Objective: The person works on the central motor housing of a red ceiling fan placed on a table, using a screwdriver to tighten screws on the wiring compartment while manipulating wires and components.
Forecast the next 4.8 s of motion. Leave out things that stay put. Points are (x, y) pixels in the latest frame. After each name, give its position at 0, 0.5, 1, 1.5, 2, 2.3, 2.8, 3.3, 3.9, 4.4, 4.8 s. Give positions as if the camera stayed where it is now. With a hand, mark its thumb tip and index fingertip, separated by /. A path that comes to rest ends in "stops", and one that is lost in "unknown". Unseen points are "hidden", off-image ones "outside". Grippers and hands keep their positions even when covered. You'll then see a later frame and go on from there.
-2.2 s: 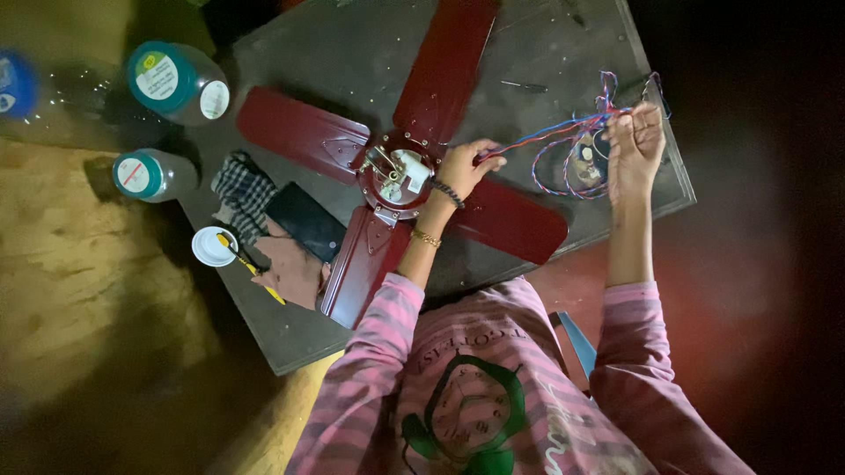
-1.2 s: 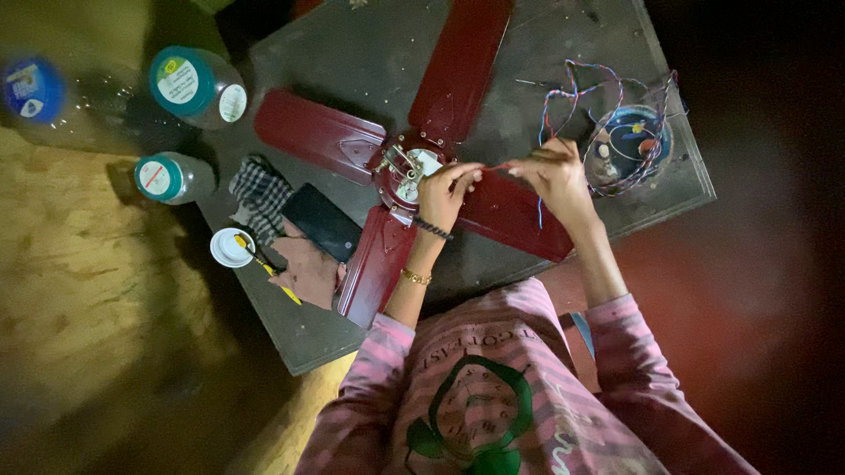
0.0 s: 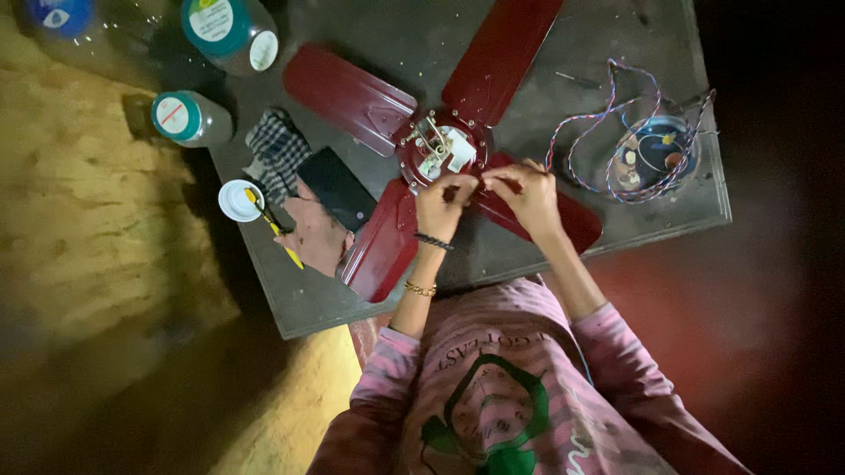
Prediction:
twisted red and blue wire: (618, 111) (597, 121) (597, 125) (601, 124) (600, 129) stops
left hand: (471, 183)/(473, 179) (423, 176)/(419, 164) (425, 176)/(422, 163) (434, 179)/(428, 177) (453, 191)/(451, 186) (445, 191)/(449, 187) (449, 191)/(453, 188) (427, 178)/(429, 172) (431, 173)/(422, 162) (431, 170)/(423, 166) (442, 187)/(432, 180)
right hand: (488, 182)/(489, 174) (449, 173)/(453, 171) (445, 171)/(449, 170) (457, 179)/(462, 177) (464, 190)/(469, 184) (463, 189)/(468, 183) (459, 191)/(467, 186) (454, 183)/(460, 181) (449, 176)/(454, 174) (446, 175)/(453, 175) (455, 189)/(460, 184)

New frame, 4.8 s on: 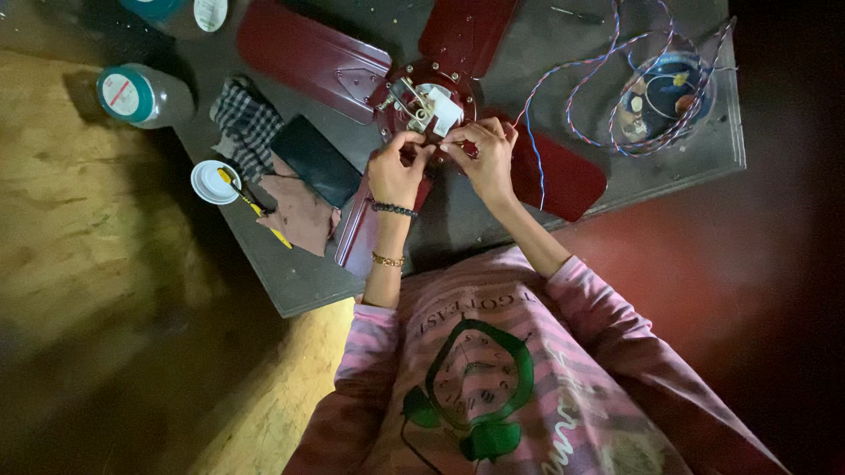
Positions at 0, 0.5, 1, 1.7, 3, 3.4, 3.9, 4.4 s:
left hand: (429, 147)/(418, 140) (435, 147)/(429, 143) (434, 144)/(426, 134) (435, 147)/(432, 142) (420, 138)/(410, 119) (422, 139)/(414, 118) stops

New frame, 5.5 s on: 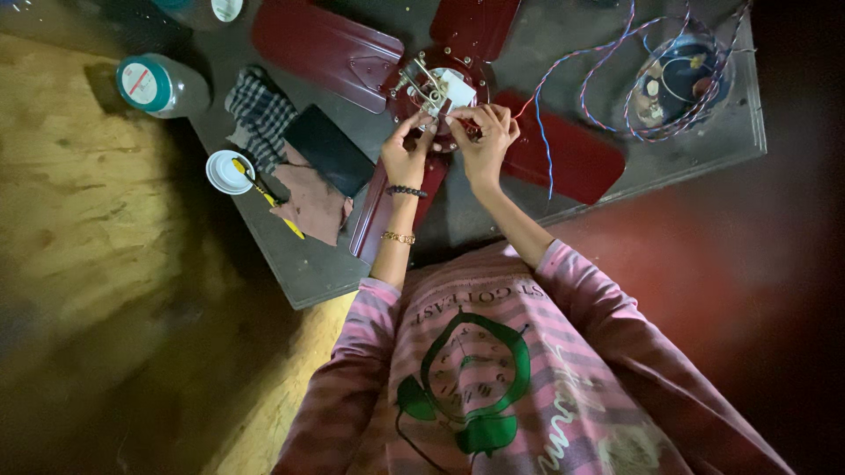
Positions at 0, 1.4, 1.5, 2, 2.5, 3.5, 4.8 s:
small black screwdriver: (598, 3) (598, 3) (598, 3) (598, 3) (598, 3) (598, 3) (459, 124)
right hand: (450, 122)/(454, 118) (450, 119)/(454, 115) (450, 121)/(453, 116) (450, 119)/(454, 115) (453, 119)/(461, 113) (610, 16)/outside (453, 123)/(448, 109)

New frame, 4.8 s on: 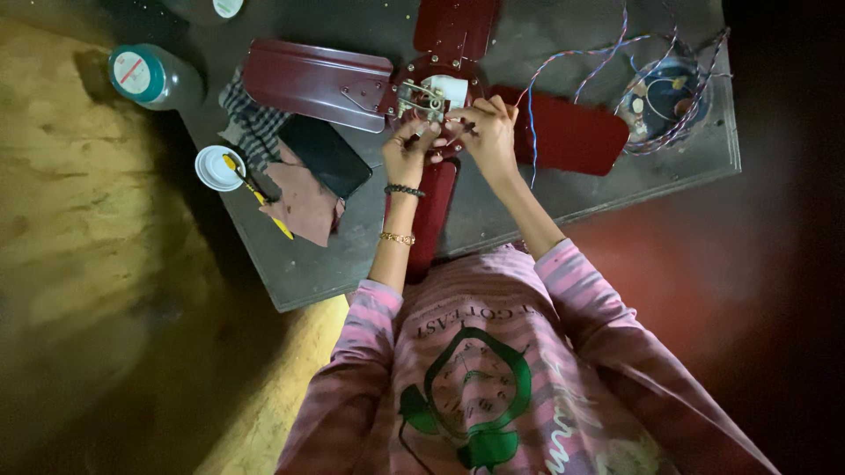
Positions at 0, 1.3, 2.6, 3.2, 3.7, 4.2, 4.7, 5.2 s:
red ceiling fan: (440, 100) (444, 104) (446, 102) (460, 112) stops
small black screwdriver: (465, 125) (472, 130) (459, 145) (459, 148) (458, 156) (507, 187) (521, 251) (518, 263)
left hand: (434, 127)/(432, 126) (429, 130)/(431, 126) (438, 132)/(437, 121) (446, 133)/(450, 132) (452, 140)/(457, 139) (438, 175)/(438, 175) (456, 239)/(453, 232) (469, 257)/(464, 251)
right hand: (454, 129)/(450, 115) (474, 134)/(475, 124) (466, 151)/(463, 147) (463, 144)/(450, 148) (465, 149)/(448, 148) (515, 200)/(510, 191) (516, 249)/(517, 242) (518, 266)/(509, 260)

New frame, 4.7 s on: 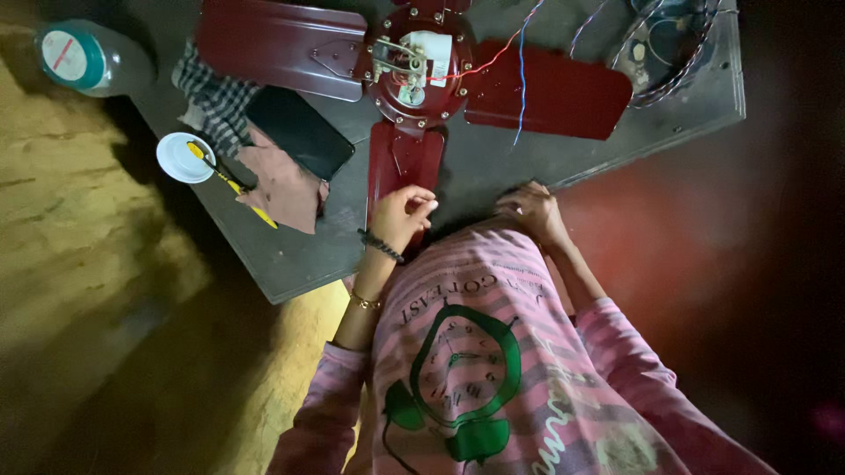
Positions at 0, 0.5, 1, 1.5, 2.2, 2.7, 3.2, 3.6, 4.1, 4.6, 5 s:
small black screwdriver: (503, 211) (498, 222) (498, 218) (493, 215) (465, 156) (483, 160) (478, 182) (482, 191) (483, 173) (466, 155) (472, 121)
left hand: (435, 203)/(432, 196) (450, 222)/(445, 215) (438, 215)/(434, 211) (440, 213)/(436, 205) (443, 168)/(446, 157) (429, 162)/(433, 151) (425, 174)/(428, 161) (426, 180)/(427, 169) (428, 174)/(431, 159) (449, 143)/(445, 140) (447, 124)/(443, 124)
right hand: (499, 209)/(500, 201) (502, 226)/(493, 221) (509, 217)/(495, 215) (502, 217)/(493, 211) (450, 165)/(455, 162) (500, 169)/(487, 157) (486, 188)/(481, 177) (486, 195)/(480, 178) (500, 171)/(488, 162) (472, 164)/(465, 160) (450, 130)/(445, 129)

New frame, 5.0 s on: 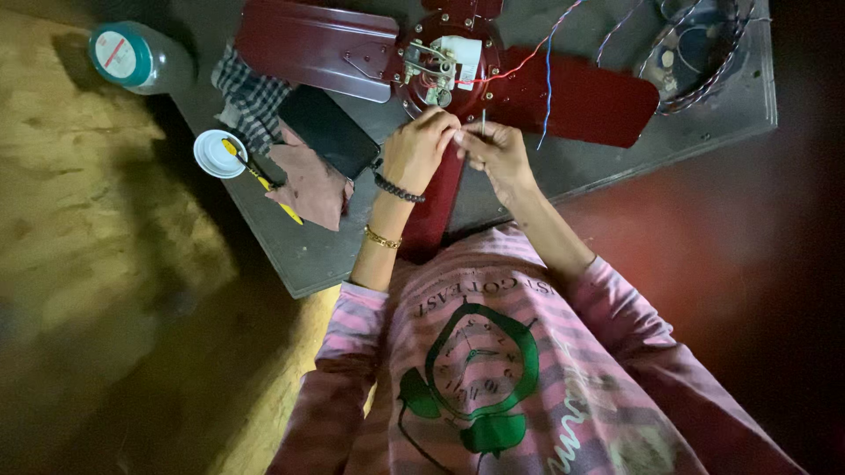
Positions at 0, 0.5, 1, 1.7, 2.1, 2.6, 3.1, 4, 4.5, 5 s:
small black screwdriver: (483, 128) (488, 119) (462, 127) (458, 123) (454, 121) (453, 124) (470, 130) (466, 124) stops
left hand: (458, 130)/(455, 130) (428, 119)/(426, 107) (431, 116)/(422, 89) (432, 110)/(400, 72) (433, 108)/(412, 75) (429, 104)/(409, 77) (438, 112)/(447, 101) (435, 111)/(458, 99) stops
right hand: (461, 136)/(457, 135) (468, 111)/(467, 110) (459, 99)/(455, 102) (462, 93)/(453, 97) (464, 91)/(453, 99) (464, 109)/(449, 115) (467, 144)/(466, 136) (469, 132)/(466, 144) stops

